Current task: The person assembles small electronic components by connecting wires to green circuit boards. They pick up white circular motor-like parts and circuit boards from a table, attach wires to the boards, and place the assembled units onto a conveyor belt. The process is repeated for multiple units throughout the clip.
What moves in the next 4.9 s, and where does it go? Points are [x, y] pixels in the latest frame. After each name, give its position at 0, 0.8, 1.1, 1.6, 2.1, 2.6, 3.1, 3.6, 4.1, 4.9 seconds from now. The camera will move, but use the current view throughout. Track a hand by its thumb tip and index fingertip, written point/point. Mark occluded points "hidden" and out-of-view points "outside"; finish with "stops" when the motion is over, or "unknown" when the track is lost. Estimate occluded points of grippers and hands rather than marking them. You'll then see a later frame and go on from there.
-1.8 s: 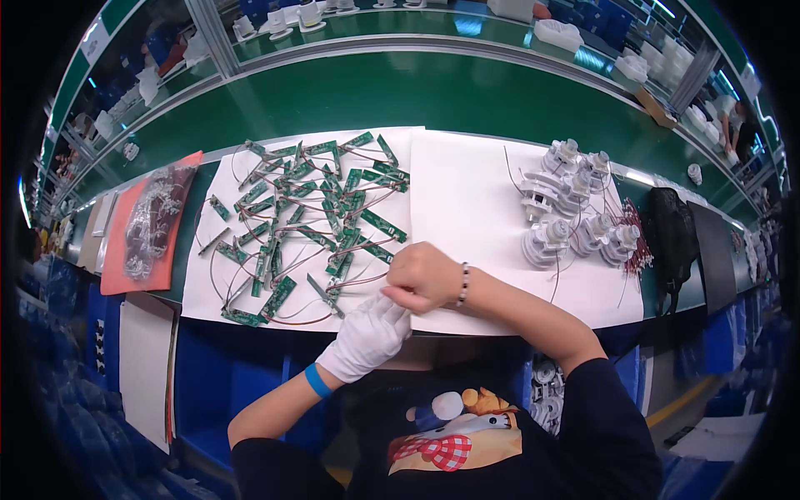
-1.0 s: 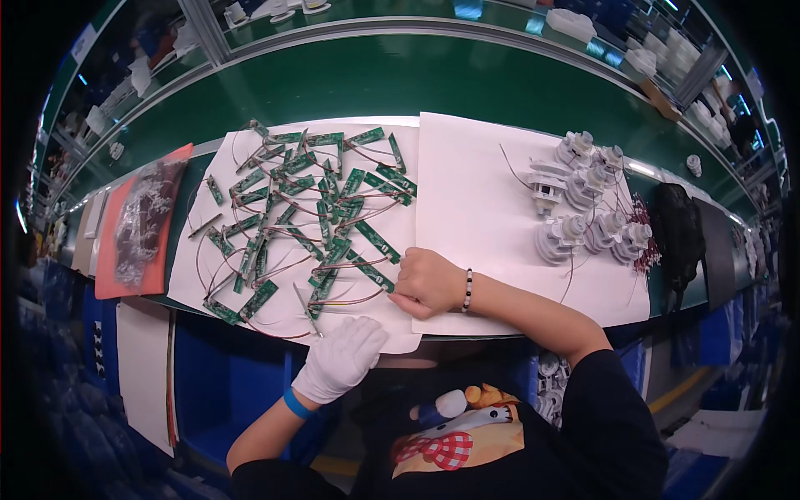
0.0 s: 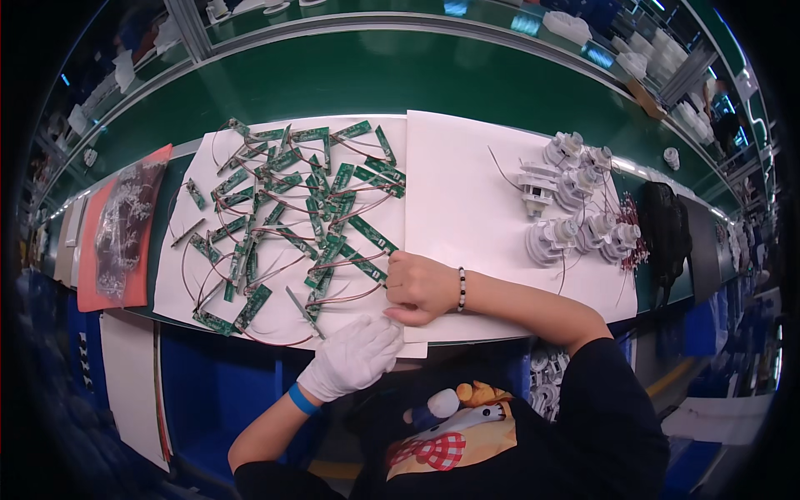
green circuit board pair with wires: [358, 245] [358, 245] [358, 245] [358, 245] [358, 245] [358, 245] [371, 212] [379, 229] [423, 231] [423, 231]
red motor wire: [562, 270] [562, 270] [562, 270] [562, 270] [562, 270] [562, 270] [557, 272] [540, 273] [547, 273] [558, 273]
left hand: [389, 355]/[397, 337] [391, 179]/[391, 167] [397, 185]/[408, 146] [396, 348]/[374, 291] [397, 338]/[382, 286] [386, 333]/[381, 298] [378, 238]/[386, 229] [355, 217]/[358, 202] [347, 183]/[343, 179] [362, 159]/[354, 154]
right hand: [390, 312]/[412, 301] [407, 303]/[390, 270] [402, 304]/[389, 267] [426, 349]/[416, 322] [425, 348]/[424, 322] [477, 327]/[486, 311] [541, 300]/[534, 304] [525, 292]/[516, 298] [533, 296]/[526, 299] [547, 296]/[539, 300]

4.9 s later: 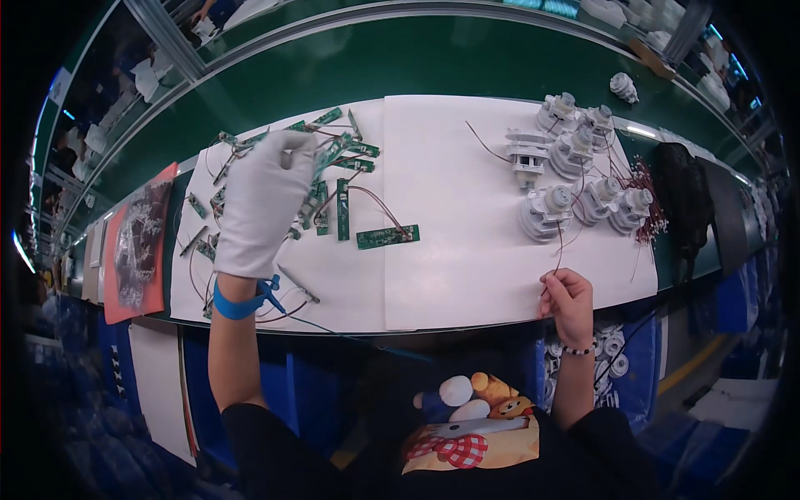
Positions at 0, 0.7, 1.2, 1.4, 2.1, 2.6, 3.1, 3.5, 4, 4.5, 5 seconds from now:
green circuit board pair with wires: [328, 155] [481, 267] [470, 263] [467, 266] [470, 255] [472, 253] [477, 259] [479, 261] [479, 266] [481, 263] [481, 259]
red motor wire: [559, 250] [559, 253] [547, 263] [547, 256] [541, 254] [536, 252] [542, 253] stops
red motor wire: hidden [579, 241] [579, 241] [579, 241] [579, 241] [579, 241] [579, 241] [579, 241] [579, 241] [575, 260] [568, 240]
left hand: [318, 156]/[314, 151] [469, 228]/[476, 221] [475, 299]/[465, 292] [479, 296]/[474, 294] [487, 286]/[472, 297] [487, 290]/[476, 293] [486, 291]/[471, 305] [487, 294]/[469, 307] [485, 295]/[469, 304] [488, 292]/[471, 303] [493, 295]/[477, 304]
right hand: [548, 277]/[540, 282] [543, 281]/[534, 279] [519, 294]/[519, 287] [513, 283]/[516, 279] [508, 280]/[512, 279] [505, 281]/[509, 280] [511, 289]/[503, 265] [507, 289]/[501, 266] [567, 264]/[569, 263] [545, 291]/[538, 287] [523, 278]/[521, 272]

